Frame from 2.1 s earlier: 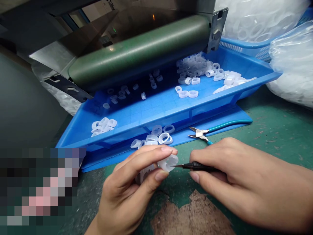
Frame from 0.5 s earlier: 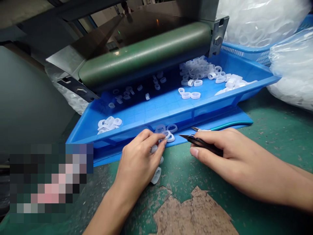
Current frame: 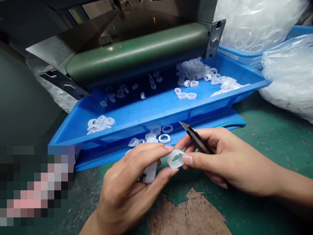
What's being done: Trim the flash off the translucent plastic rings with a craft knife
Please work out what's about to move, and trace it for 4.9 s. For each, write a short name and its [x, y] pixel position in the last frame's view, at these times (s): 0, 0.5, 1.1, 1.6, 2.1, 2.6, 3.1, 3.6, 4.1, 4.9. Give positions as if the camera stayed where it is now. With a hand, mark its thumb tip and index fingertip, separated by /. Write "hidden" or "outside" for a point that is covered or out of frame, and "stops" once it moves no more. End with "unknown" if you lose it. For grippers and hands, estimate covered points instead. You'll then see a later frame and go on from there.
black craft knife: [198, 141] [200, 143] [200, 144] [190, 161] [190, 166] [190, 172] [192, 168] [196, 142] [194, 148] [199, 140]
translucent plastic ring: [150, 172] [151, 172] [150, 171] [141, 169] [143, 171] [143, 173] [139, 167] [128, 163] hidden hidden
translucent plastic ring: [176, 159] [175, 166] [174, 165] [164, 159] [166, 162] [167, 168] [163, 162] [137, 141] [169, 170] [179, 162]
left hand: [168, 166]/[173, 155] [175, 171]/[176, 158] [175, 170]/[175, 156] [158, 165]/[164, 153] [160, 167]/[168, 157] [165, 170]/[170, 161] [164, 167]/[162, 154] [144, 132]/[145, 130] [185, 170]/[176, 155] [171, 170]/[179, 165]
right hand: [168, 169]/[177, 160] [167, 184]/[174, 178] [175, 177]/[184, 179] [184, 164]/[205, 187] [185, 169]/[205, 192] [184, 180]/[218, 195] [177, 176]/[196, 194] [177, 153]/[192, 163] [168, 168]/[180, 168] [174, 157]/[186, 159]

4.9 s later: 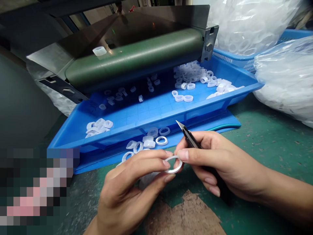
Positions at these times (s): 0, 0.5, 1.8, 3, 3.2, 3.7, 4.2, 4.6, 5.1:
black craft knife: [193, 143] [193, 144] [189, 150] [184, 158] [185, 158] [185, 166] [189, 167] [192, 176] [191, 162]
translucent plastic ring: hidden [146, 179] [154, 177] [134, 165] [136, 166] [136, 167] stops
translucent plastic ring: hidden hidden [146, 179] [128, 170] [129, 170] [130, 171] [127, 175] [129, 176] [127, 173]
translucent plastic ring: [173, 164] [175, 169] [176, 183] [153, 153] [155, 155] [156, 159] [155, 160] [157, 156] [155, 157]
left hand: [168, 172]/[173, 167] [172, 174]/[171, 172] [170, 181]/[172, 161] [158, 148]/[154, 144] [161, 152]/[156, 146] [163, 155]/[159, 149] [159, 157]/[160, 149] [156, 153]/[157, 147] [156, 158]/[154, 148]
right hand: [168, 159]/[181, 161] [174, 167]/[181, 164] [162, 180]/[177, 176] [169, 159]/[205, 179] [174, 162]/[206, 179] [168, 174]/[201, 193] [161, 193]/[199, 185] [174, 209]/[202, 199] [174, 176]/[200, 177]

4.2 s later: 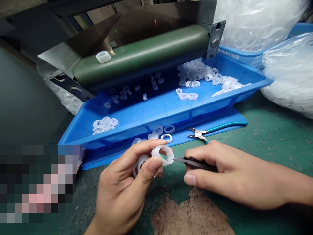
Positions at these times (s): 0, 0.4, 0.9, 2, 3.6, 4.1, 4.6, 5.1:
black craft knife: [196, 163] [198, 172] [198, 158] [197, 162] hidden [216, 131] [212, 132] [206, 135]
right hand: [169, 188]/[206, 181] [181, 204]/[209, 195] [181, 172]/[208, 173] [181, 183]/[207, 177] unknown

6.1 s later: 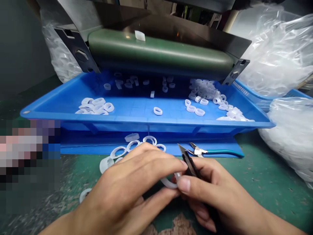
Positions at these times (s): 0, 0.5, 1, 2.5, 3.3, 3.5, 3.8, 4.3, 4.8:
black craft knife: [192, 167] [199, 165] [193, 171] [202, 161] [203, 163] [202, 164] [200, 166] [199, 169] [201, 167]
translucent plastic ring: [171, 179] [178, 176] [166, 153] [182, 173] [177, 170] [179, 174] [180, 180] [180, 181] [185, 187]
left hand: [176, 179]/[188, 171] [178, 181]/[180, 168] [169, 160]/[173, 142] [178, 178]/[185, 162] [182, 185]/[177, 167] [201, 192]/[183, 162] [193, 198]/[188, 171] [181, 190]/[188, 176] [186, 203]/[197, 199]
right hand: [165, 194]/[180, 191] [178, 182]/[183, 188] [178, 179]/[201, 197] [180, 182]/[188, 193] [190, 161]/[189, 193] [180, 178]/[190, 192] [176, 189]/[187, 193] [187, 195]/[192, 199] [180, 192]/[194, 200]

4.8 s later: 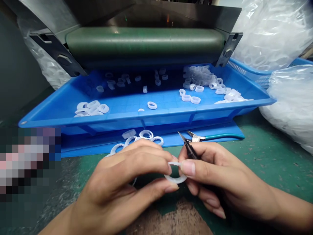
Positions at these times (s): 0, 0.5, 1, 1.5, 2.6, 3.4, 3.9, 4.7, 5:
black craft knife: [192, 152] [190, 157] [188, 157] [193, 147] [196, 148] [198, 144] [196, 150] [201, 146] [199, 146]
translucent plastic ring: [176, 172] [175, 181] [175, 182] [148, 138] hidden [133, 173] hidden hidden hidden
translucent plastic ring: [156, 140] [156, 140] [156, 140] [156, 140] [174, 169] [173, 161] [176, 171] [174, 162] [174, 163]
left hand: [179, 187]/[185, 181] [187, 191]/[139, 206] [184, 193]/[169, 200] [152, 137]/[153, 127] [163, 160]/[169, 157] [173, 168]/[175, 155] [162, 176]/[179, 167] [164, 169]/[174, 156] [164, 169]/[174, 156]
right hand: [168, 178]/[187, 184] [164, 187]/[187, 188] [160, 185]/[187, 187] [169, 148]/[179, 172] [162, 173]/[181, 168] [177, 164]/[179, 162] [168, 176]/[178, 169] [172, 171]/[182, 162] [172, 164]/[185, 169]

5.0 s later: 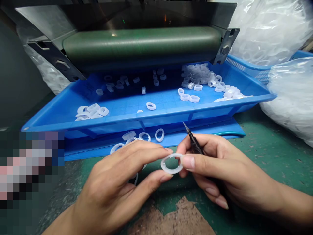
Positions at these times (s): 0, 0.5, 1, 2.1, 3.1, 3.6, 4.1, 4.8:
black craft knife: [197, 146] [197, 148] [195, 148] [194, 148] [195, 153] [194, 154] [195, 148] [193, 149]
translucent plastic ring: hidden [132, 173] [133, 174] [134, 173] [136, 178] [135, 180] [133, 165] [136, 169]
translucent plastic ring: [172, 163] [171, 165] [171, 158] [169, 161] [171, 168] [173, 169] [162, 156] [167, 160]
left hand: [163, 170]/[173, 156] [171, 173]/[165, 179] [170, 159]/[168, 156] [168, 166]/[175, 156] [177, 171]/[178, 162] [179, 175]/[181, 164] [174, 154]/[163, 150] [177, 171]/[165, 154]
right hand: [170, 164]/[184, 169] [167, 174]/[172, 156] [162, 167]/[180, 165] [158, 163]/[181, 174] [152, 171]/[166, 171] [177, 170]/[183, 178] [162, 164]/[186, 175] [165, 168]/[179, 170]

